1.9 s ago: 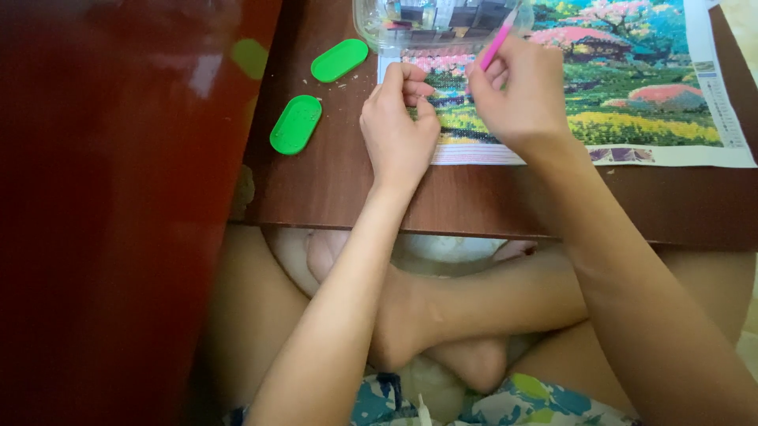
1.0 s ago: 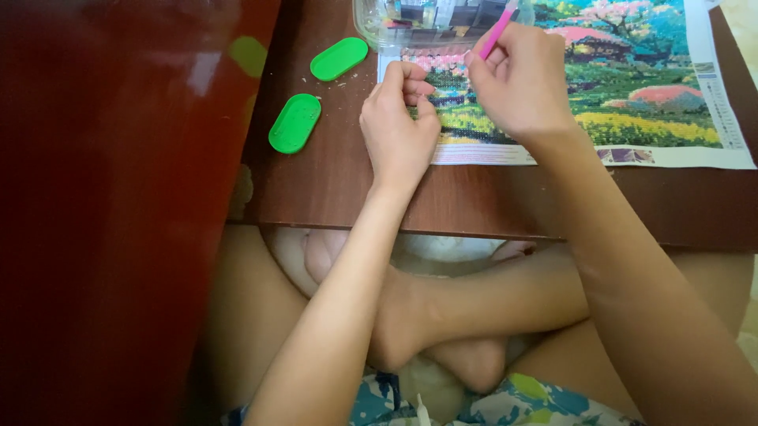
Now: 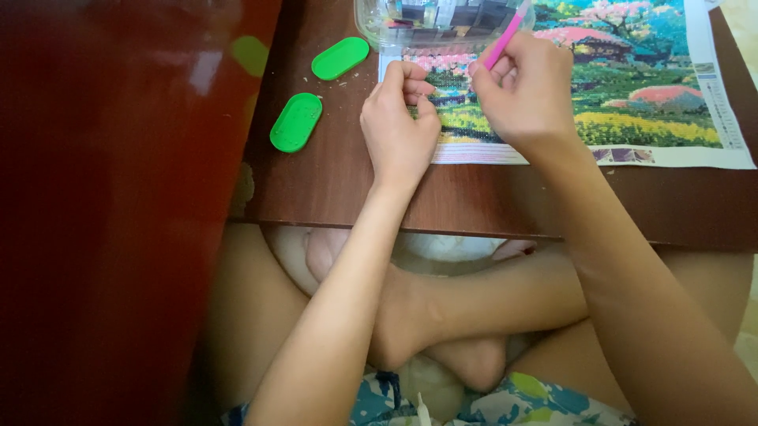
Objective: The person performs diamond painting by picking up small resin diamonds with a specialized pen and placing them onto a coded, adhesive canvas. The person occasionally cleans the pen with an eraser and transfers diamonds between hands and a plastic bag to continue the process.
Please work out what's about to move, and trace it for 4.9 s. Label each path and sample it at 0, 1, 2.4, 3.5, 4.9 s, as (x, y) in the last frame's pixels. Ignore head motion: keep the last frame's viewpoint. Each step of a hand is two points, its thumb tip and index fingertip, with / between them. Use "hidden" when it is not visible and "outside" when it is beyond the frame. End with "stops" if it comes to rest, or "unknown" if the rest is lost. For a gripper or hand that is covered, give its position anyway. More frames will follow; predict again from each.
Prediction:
pink diamond painting pen: (502, 41) (486, 72) (513, 71) (524, 45) (602, 92)
left hand: (417, 106)/(422, 81) (420, 107)/(423, 82) (420, 103)/(425, 77) (420, 105)/(424, 77) (420, 125)/(431, 88)
right hand: (480, 70)/(484, 72) (471, 93)/(473, 91) (495, 86)/(501, 85) (501, 67)/(505, 64) (608, 76)/(563, 103)

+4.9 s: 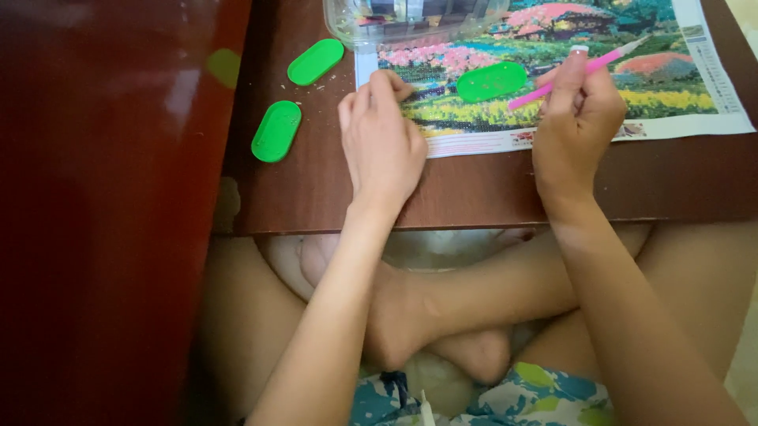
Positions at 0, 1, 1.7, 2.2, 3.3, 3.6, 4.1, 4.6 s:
pink diamond painting pen: (573, 76) (549, 42) (557, 52) (551, 55) (520, 66) (495, 100) (583, 97) (625, 100)
left hand: (395, 126)/(401, 89) (434, 128)/(411, 65) (405, 125)/(385, 77) (400, 127)/(381, 82) (381, 136)/(366, 88) stops
right hand: (576, 59)/(537, 90) (536, 53)/(553, 24) (530, 49)/(521, 70) (523, 52)/(519, 74) (494, 57)/(479, 76) (463, 91)/(456, 110) (555, 84)/(542, 103) (609, 80)/(591, 100)

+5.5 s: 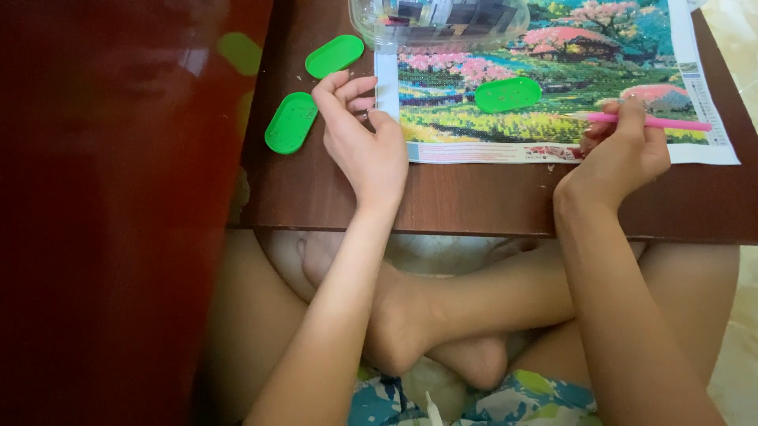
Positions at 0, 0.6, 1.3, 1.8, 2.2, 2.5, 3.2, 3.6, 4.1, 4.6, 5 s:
pink diamond painting pen: (644, 121) (642, 120) (636, 132) (635, 129) (636, 127) (633, 128) (627, 134) (624, 136) (623, 137) (623, 135) (672, 91)
green oval plastic tray: (508, 95) (508, 95) (507, 91) (507, 90) (480, 97) (458, 104) (450, 105) stops
left hand: (376, 122)/(347, 74) (406, 107)/(378, 72) (503, 114)/(481, 82) (501, 109)/(479, 84) (477, 120)/(453, 97) (455, 126)/(429, 109) (449, 127)/(424, 112) (448, 128)/(423, 115) (448, 130)/(422, 114) (446, 130)/(422, 115) (439, 131)/(419, 110)
right hand: (637, 101)/(616, 112) (632, 103)/(615, 114) (620, 110)/(600, 127) (614, 112)/(594, 128) (613, 110)/(594, 126) (611, 108)/(589, 124) (607, 116)/(588, 131) (603, 117)/(583, 133) (602, 116)/(582, 132) (603, 115)/(583, 132) (646, 74)/(626, 93)

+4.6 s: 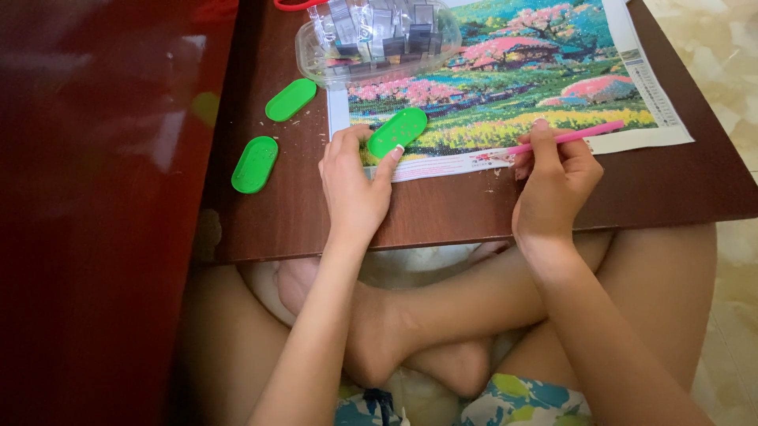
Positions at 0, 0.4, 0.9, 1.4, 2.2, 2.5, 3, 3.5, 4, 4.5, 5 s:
pink diamond painting pen: (563, 138) (603, 91) (605, 89) (595, 93) (609, 89) (592, 92) (591, 92) (585, 98) (530, 119) (544, 110) (534, 118)
green oval plastic tray: (397, 134) (396, 133) (394, 132) (393, 134) (393, 135) (393, 135) (393, 134) (466, 145) (472, 150) stops
left hand: (400, 153)/(375, 141) (393, 154)/(371, 138) (392, 155)/(370, 137) (392, 156)/(369, 137) (392, 157)/(369, 138) (391, 155)/(369, 138) (392, 156)/(368, 136) (463, 166)/(440, 140) (473, 172)/(449, 148) stops
right hand: (541, 122)/(525, 140) (576, 77)/(561, 98) (575, 86)/(572, 96) (567, 94)/(564, 99) (578, 84)/(570, 94) (564, 90)/(560, 97) (562, 89)/(556, 96) (555, 93)/(548, 103) (503, 117)/(500, 137) (512, 105)/(507, 129) (506, 116)/(503, 139)

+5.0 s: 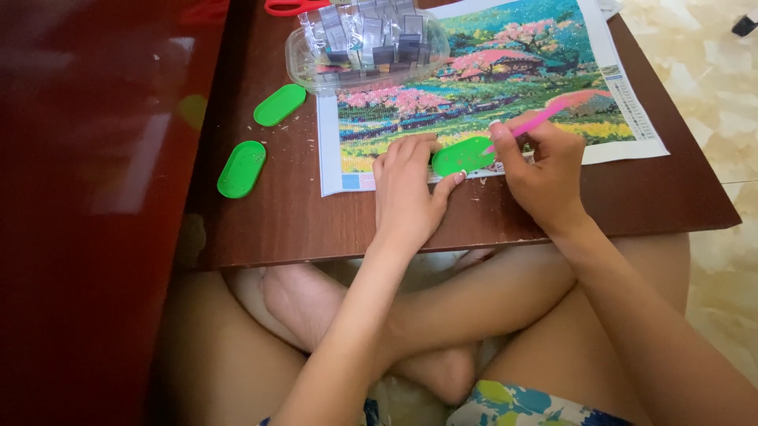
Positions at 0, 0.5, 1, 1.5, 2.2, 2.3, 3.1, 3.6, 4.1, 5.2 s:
pink diamond painting pen: (525, 127) (517, 129) (587, 97) (559, 105) (558, 108) (556, 109) (513, 121) (548, 105) (567, 100) (524, 121)
right hand: (498, 124)/(495, 146) (491, 127)/(490, 145) (556, 93)/(552, 105) (530, 107)/(533, 111) (530, 107)/(530, 113) (529, 109)/(529, 115) (484, 119)/(484, 135) (519, 100)/(513, 127) (539, 101)/(538, 107) (496, 116)/(494, 140)

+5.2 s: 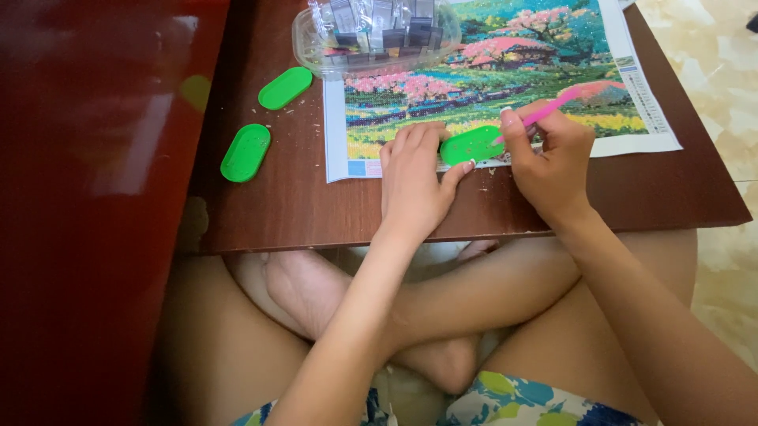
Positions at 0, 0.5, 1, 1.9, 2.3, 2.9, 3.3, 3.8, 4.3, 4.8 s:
pink diamond painting pen: (535, 116) (528, 120) (600, 87) (573, 99) (598, 94) (575, 99) (576, 98) (574, 99) (575, 98) (544, 108)
right hand: (508, 111)/(504, 135) (504, 115)/(498, 137) (567, 83)/(562, 96) (544, 99)/(544, 109) (568, 90)/(561, 97) (549, 98)/(547, 104) (550, 97)/(547, 103) (546, 98)/(542, 106) (548, 99)/(545, 106) (514, 102)/(509, 121)

